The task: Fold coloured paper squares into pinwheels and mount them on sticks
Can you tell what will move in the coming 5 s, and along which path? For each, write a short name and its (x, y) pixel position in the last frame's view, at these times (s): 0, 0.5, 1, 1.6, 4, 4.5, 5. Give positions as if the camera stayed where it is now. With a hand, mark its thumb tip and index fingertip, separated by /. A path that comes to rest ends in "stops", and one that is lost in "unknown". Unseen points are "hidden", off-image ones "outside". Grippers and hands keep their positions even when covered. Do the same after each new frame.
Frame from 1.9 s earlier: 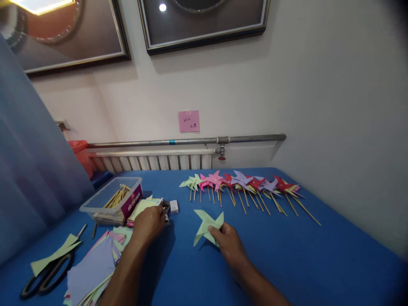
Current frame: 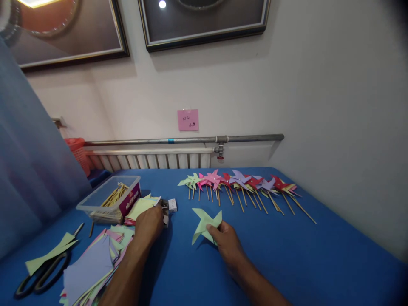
left hand: (159, 211)/(159, 215) (161, 212)/(163, 217) (188, 227)/(191, 233) (185, 229)/(188, 232) (202, 224)/(204, 230) stops

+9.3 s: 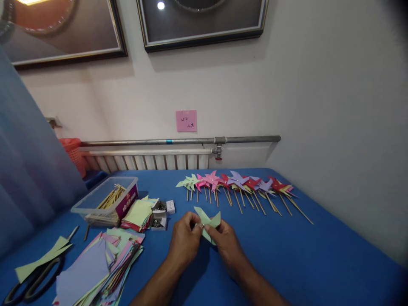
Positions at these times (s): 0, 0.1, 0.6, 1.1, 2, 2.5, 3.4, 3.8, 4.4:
left hand: (200, 224)/(201, 226) (202, 223)/(201, 219) (208, 223)/(202, 226) (209, 225)/(200, 228) (207, 225)/(200, 230) stops

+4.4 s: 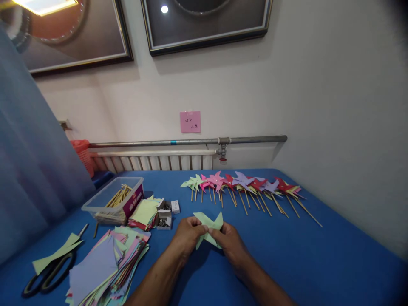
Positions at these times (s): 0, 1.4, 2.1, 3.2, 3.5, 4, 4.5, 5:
light green paper pinwheel: (208, 228) (208, 229) (207, 229) (212, 223) stops
thin wooden stick: hidden hidden hidden (190, 209) (191, 216) (200, 221) (200, 227) (201, 228)
left hand: (210, 227)/(204, 229) (130, 184)/(129, 187) unknown
right hand: (204, 227)/(202, 224) (206, 227)/(203, 225) (206, 227)/(202, 224) (209, 222)/(211, 220) (208, 222)/(211, 220) (211, 220)/(212, 218) stops

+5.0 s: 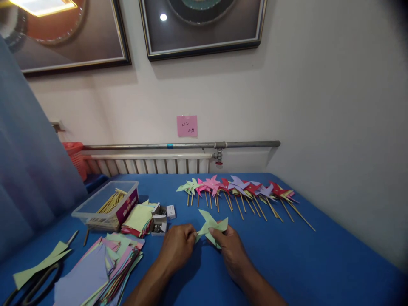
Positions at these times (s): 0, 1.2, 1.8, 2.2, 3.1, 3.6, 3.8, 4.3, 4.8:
left hand: (193, 232)/(195, 241) (193, 233)/(195, 242) (193, 235)/(196, 242) (193, 235)/(197, 243) (193, 236)/(196, 243) (193, 235)/(197, 241) (194, 236)/(198, 243) (195, 236)/(196, 246) (194, 245)/(197, 251)

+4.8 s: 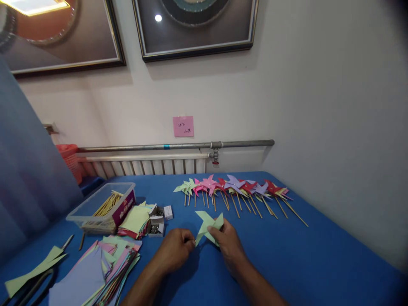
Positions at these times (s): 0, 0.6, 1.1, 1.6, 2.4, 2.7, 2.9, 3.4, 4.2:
light green paper pinwheel: (208, 227) (193, 206) (195, 206) (197, 204) (196, 205) (196, 205) (192, 200) (187, 197) (192, 193)
thin wooden stick: hidden (190, 247) (192, 245) (195, 242) (195, 239) (195, 239) (193, 235) (191, 229) (194, 223)
small metal thumbtack: hidden (193, 206) (194, 206) (196, 204) (197, 204) (196, 204) (192, 200) (187, 196) (193, 193)
left hand: (191, 245)/(193, 251) (197, 225)/(190, 234) (199, 226)/(192, 233) (199, 235)/(195, 241) (199, 235)/(196, 241) (200, 235)/(196, 241) (198, 229)/(193, 236) (195, 225)/(191, 232) (198, 229)/(193, 236)
right hand: (207, 225)/(210, 222) (203, 222)/(205, 232) (190, 248)/(193, 256) (193, 245)/(194, 254) (194, 245)/(194, 254) (194, 245)/(195, 254) (194, 245)/(194, 252) (193, 249)/(193, 255) (196, 246)/(195, 252)

